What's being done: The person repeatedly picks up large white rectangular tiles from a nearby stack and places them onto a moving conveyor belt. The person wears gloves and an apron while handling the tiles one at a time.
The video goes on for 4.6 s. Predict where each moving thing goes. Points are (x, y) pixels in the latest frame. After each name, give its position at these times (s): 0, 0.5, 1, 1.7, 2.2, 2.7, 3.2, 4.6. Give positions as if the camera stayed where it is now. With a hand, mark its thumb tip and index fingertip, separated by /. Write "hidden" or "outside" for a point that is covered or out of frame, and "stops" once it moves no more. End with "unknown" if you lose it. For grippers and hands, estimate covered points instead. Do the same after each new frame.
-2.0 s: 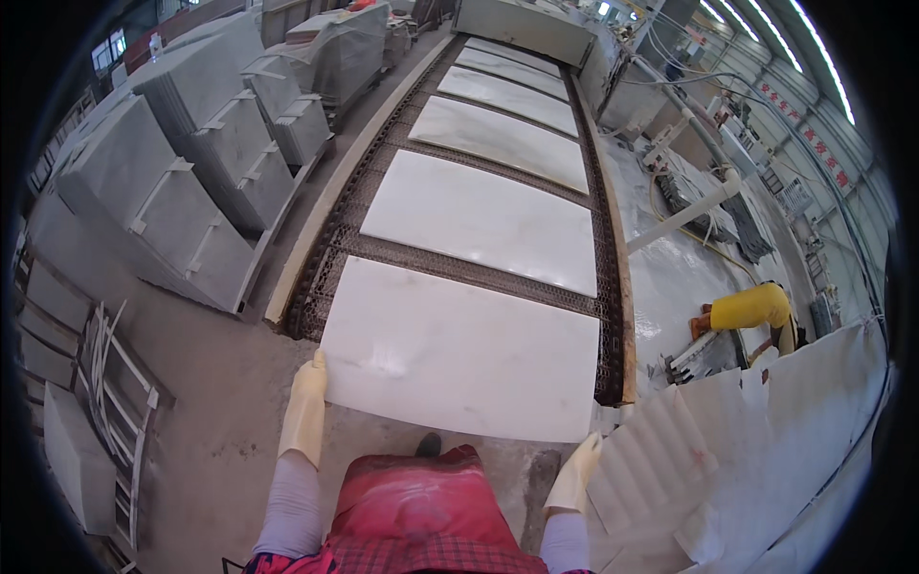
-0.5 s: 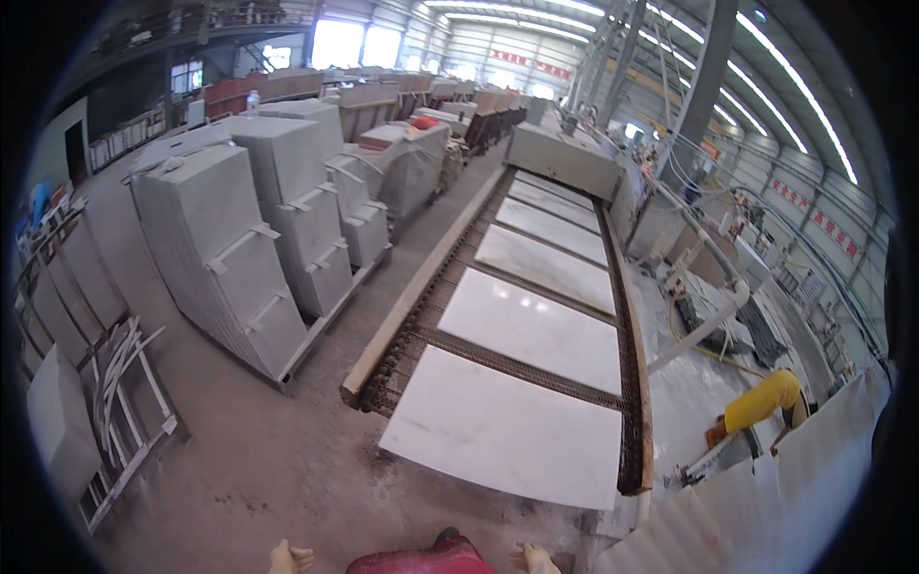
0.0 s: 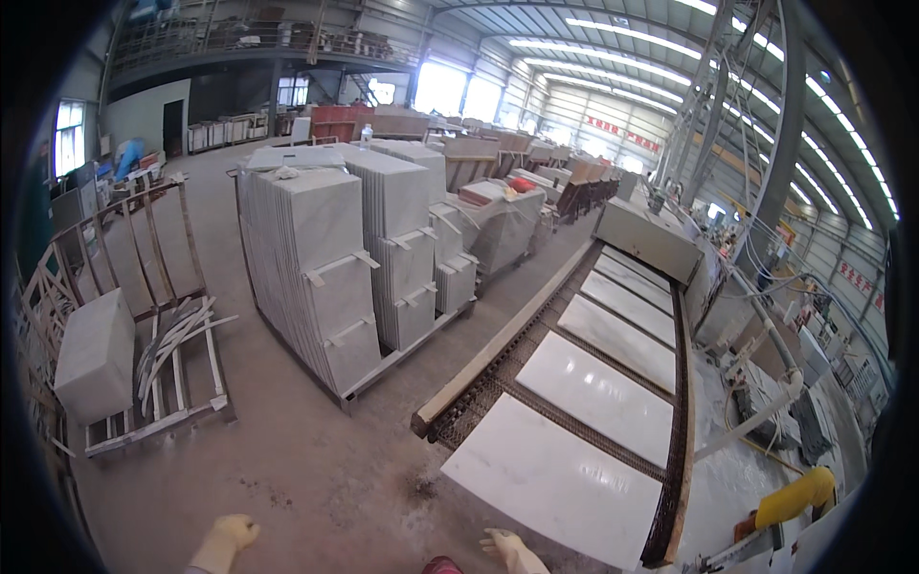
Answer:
left hand: (257, 530)/(252, 530) outside outside outside outside outside outside (61, 410)/(63, 419)
right hand: (494, 532)/(486, 532) (479, 530)/(472, 534) (451, 558)/(449, 564) (412, 553)/(415, 559) (300, 537)/(306, 541) (237, 499)/(245, 506) (161, 466)/(167, 473) (122, 385)/(129, 386)

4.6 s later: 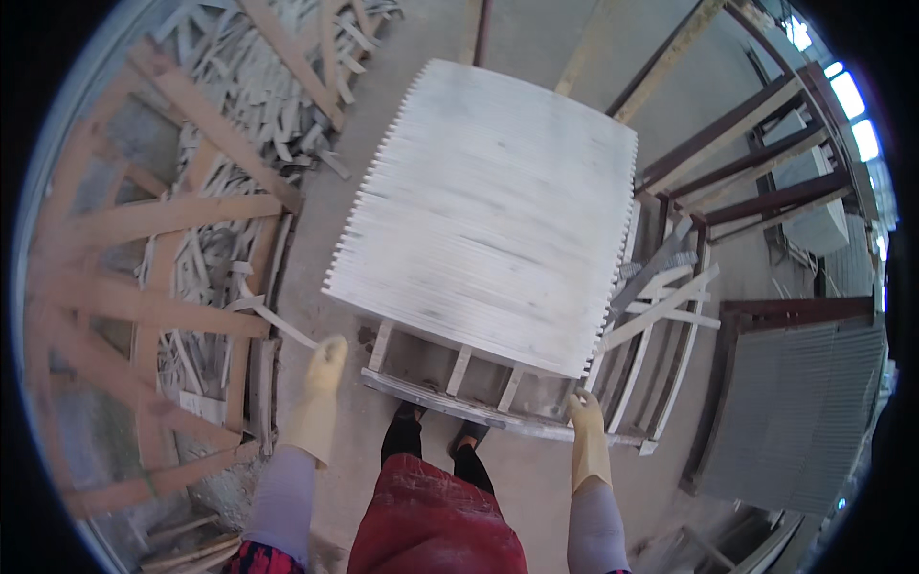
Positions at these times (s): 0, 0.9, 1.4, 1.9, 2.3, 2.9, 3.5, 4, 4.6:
white rectangular marble tile: (452, 339) (441, 360) (453, 397) (488, 552) outside outside outside outside outside
left hand: (342, 346)/(335, 343) (322, 296)/(319, 306) (299, 352)/(305, 345) (338, 440)/(340, 440) (546, 508)/(544, 495) (675, 546)/(671, 533) (681, 572)/(679, 562) outside outside
right hand: (570, 395)/(577, 388) (557, 398)/(567, 390) (564, 440)/(556, 440) outside outside outside outside outside outside

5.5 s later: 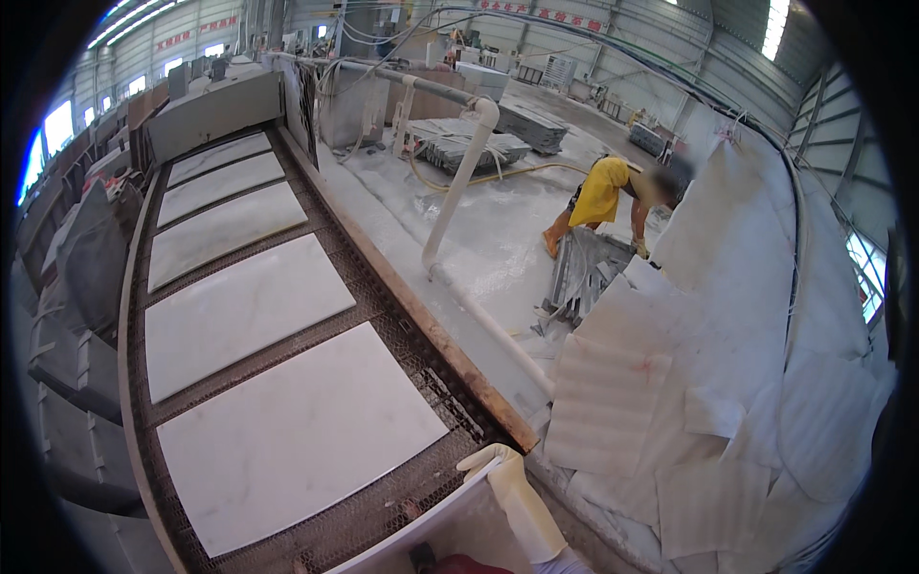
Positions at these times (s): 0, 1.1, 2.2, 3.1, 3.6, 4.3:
white rectangular marble tile: (424, 538) (368, 531) (361, 540) stops
left hand: outside/(223, 571) (195, 560)/(198, 551) outside outside outside outside
right hand: (481, 464)/(469, 465) (443, 436)/(436, 408) (506, 469)/(512, 475) (508, 479)/(514, 479) (508, 482)/(515, 481) (508, 492)/(513, 491)

